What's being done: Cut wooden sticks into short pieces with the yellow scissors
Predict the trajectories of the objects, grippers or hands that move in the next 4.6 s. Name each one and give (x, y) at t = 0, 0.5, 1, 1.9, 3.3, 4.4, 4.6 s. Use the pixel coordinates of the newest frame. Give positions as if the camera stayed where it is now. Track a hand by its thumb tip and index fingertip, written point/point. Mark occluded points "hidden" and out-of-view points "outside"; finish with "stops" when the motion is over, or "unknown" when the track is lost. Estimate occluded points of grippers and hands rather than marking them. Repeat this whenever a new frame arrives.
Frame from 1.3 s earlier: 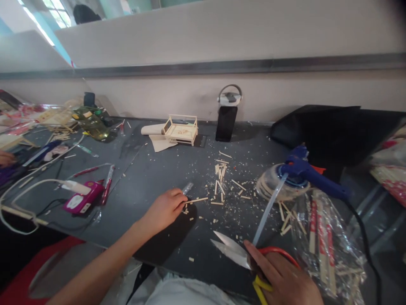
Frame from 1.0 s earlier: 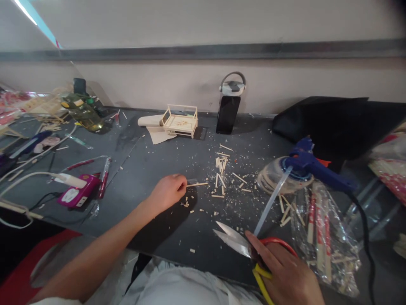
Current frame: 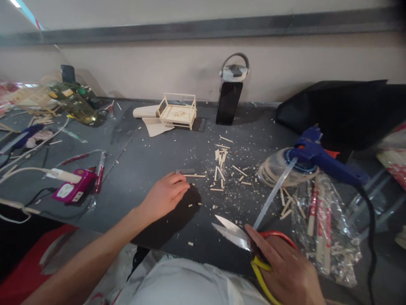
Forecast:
scissors with yellow and red handles: (252, 247) (253, 246) (253, 246) (251, 234) (230, 226) stops
left hand: (186, 188)/(190, 190) (186, 199)/(189, 203) (194, 242)/(192, 246) (227, 229)/(221, 230) (212, 209)/(215, 207) stops
right hand: (262, 251)/(247, 228) (261, 252)/(247, 228) (266, 253)/(248, 228) (231, 227)/(237, 204) (225, 224)/(224, 200) (233, 230)/(222, 200) (233, 232)/(221, 199)

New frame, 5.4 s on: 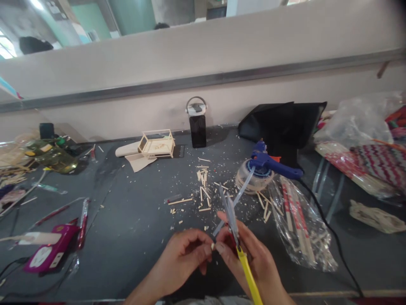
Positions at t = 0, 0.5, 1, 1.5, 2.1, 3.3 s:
scissors with yellow and red handles: (238, 245) (229, 250) (234, 251) (219, 246) (219, 245) (219, 250)
tiny wooden stick piece: (213, 247) (211, 245) (204, 233) (201, 238) hidden hidden
left hand: (215, 245)/(213, 254) (211, 248)/(215, 249) (204, 237)/(206, 238) (201, 232)/(200, 229) (201, 230)/(202, 229) (190, 237)/(195, 238)
right hand: (222, 241)/(221, 216) (219, 245)/(216, 227) (219, 243)/(216, 223) (219, 244)/(211, 220) (228, 251)/(210, 223) (232, 255)/(210, 229)

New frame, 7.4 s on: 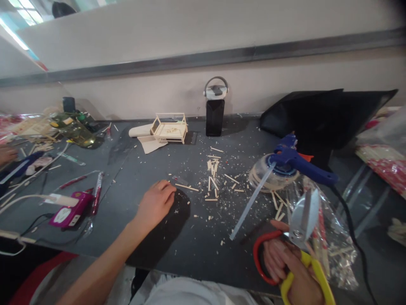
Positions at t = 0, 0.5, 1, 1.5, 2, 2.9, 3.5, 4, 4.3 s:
scissors with yellow and red handles: hidden (296, 242) (295, 242) (296, 241) (294, 243) (240, 213) (228, 210) stops
short wooden stick piece: hidden hidden hidden hidden (217, 185) (223, 172) hidden hidden hidden
left hand: (172, 193)/(177, 195) (190, 215)/(192, 222) (207, 217)/(209, 216) (204, 207)/(212, 207) (214, 191)/(215, 198) (226, 170)/(215, 172) (218, 172)/(229, 172) (227, 184)/(233, 184) (229, 179)/(235, 182)

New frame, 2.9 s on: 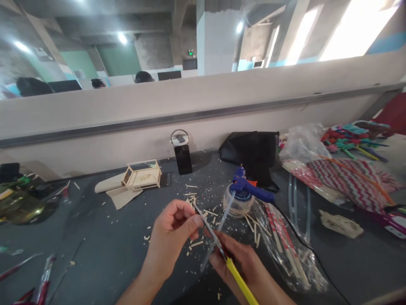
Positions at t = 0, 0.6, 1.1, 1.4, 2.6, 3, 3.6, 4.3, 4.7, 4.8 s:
scissors with yellow and red handles: (224, 253) (213, 255) (212, 251) (213, 252) hidden hidden outside (212, 258) (215, 241) (219, 232)
blue hot glue gun: (247, 187) (247, 187) (247, 187) (247, 187) (247, 187) (247, 187) (247, 187) (247, 187) (252, 184) (255, 197)
short wooden stick piece: (200, 218) hidden hidden hidden hidden hidden hidden (186, 249) (188, 235) (184, 216)
left hand: (201, 215)/(194, 219) (195, 221)/(204, 216) (205, 230)/(210, 226) (206, 223)/(212, 223) (193, 284)/(195, 281) (190, 291)/(193, 287) (194, 291)/(198, 287) (187, 244)/(187, 244) (188, 232)/(189, 234) (185, 220)/(185, 222)
right hand: (213, 255)/(200, 237) (203, 261)/(193, 255) (207, 260)/(203, 284) (210, 262)/(199, 261) unknown

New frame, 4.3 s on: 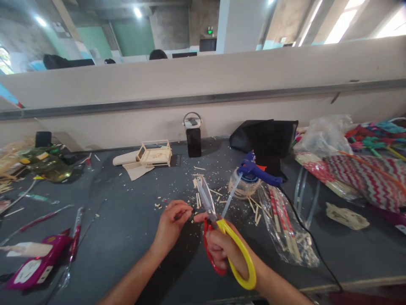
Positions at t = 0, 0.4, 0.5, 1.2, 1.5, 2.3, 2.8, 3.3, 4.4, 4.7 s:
scissors with yellow and red handles: (214, 222) (218, 209) (223, 201) (284, 175) (274, 185) (275, 159) (276, 152) (324, 141) (209, 194) (204, 193)
blue hot glue gun: (256, 171) (260, 165) (262, 176) (266, 178) (263, 178) (252, 158) (252, 154) (251, 158) stops
short wooden stick piece: (192, 214) (194, 203) (193, 186) (186, 166) hidden hidden hidden (211, 186) hidden hidden
left hand: (193, 211)/(192, 211) (194, 201)/(195, 202) (193, 189)/(193, 191) (186, 166)/(186, 168) (222, 194)/(221, 198) (249, 198)/(258, 199) (237, 191)/(240, 195) (213, 187)/(212, 186) (194, 178)/(194, 178) (190, 176)/(189, 177)
right hand: (204, 234)/(198, 219) (209, 218)/(202, 201) (215, 215)/(201, 199) (275, 180)/(275, 168) (269, 186)/(269, 175) (261, 163)/(264, 147) (264, 158)/(266, 142) (308, 143)/(299, 132) (220, 203)/(201, 173) (214, 203)/(197, 172)

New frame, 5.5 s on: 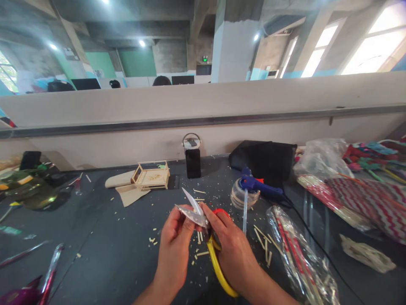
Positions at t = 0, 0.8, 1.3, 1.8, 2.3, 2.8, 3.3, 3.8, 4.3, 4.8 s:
scissors with yellow and red handles: (209, 231) (211, 229) (208, 229) (210, 228) (209, 229) (216, 225) (211, 228) (211, 229) (212, 227) (214, 226)
left hand: (195, 214)/(196, 215) (196, 210)/(197, 215) (195, 209)/(198, 217) (197, 211)/(200, 218) (198, 212)/(200, 217) (195, 208)/(198, 214) (195, 208)/(195, 210) (195, 210)/(194, 211) (194, 209)/(193, 211) (192, 208)/(192, 205)
right hand: (219, 242)/(199, 205) (215, 232)/(203, 208) (216, 234)/(200, 208) (219, 236)/(201, 203) (217, 237)/(200, 207) (215, 229)/(206, 208) (217, 231)/(202, 208) (216, 233)/(201, 208) (216, 233)/(203, 213) (212, 226)/(205, 210)

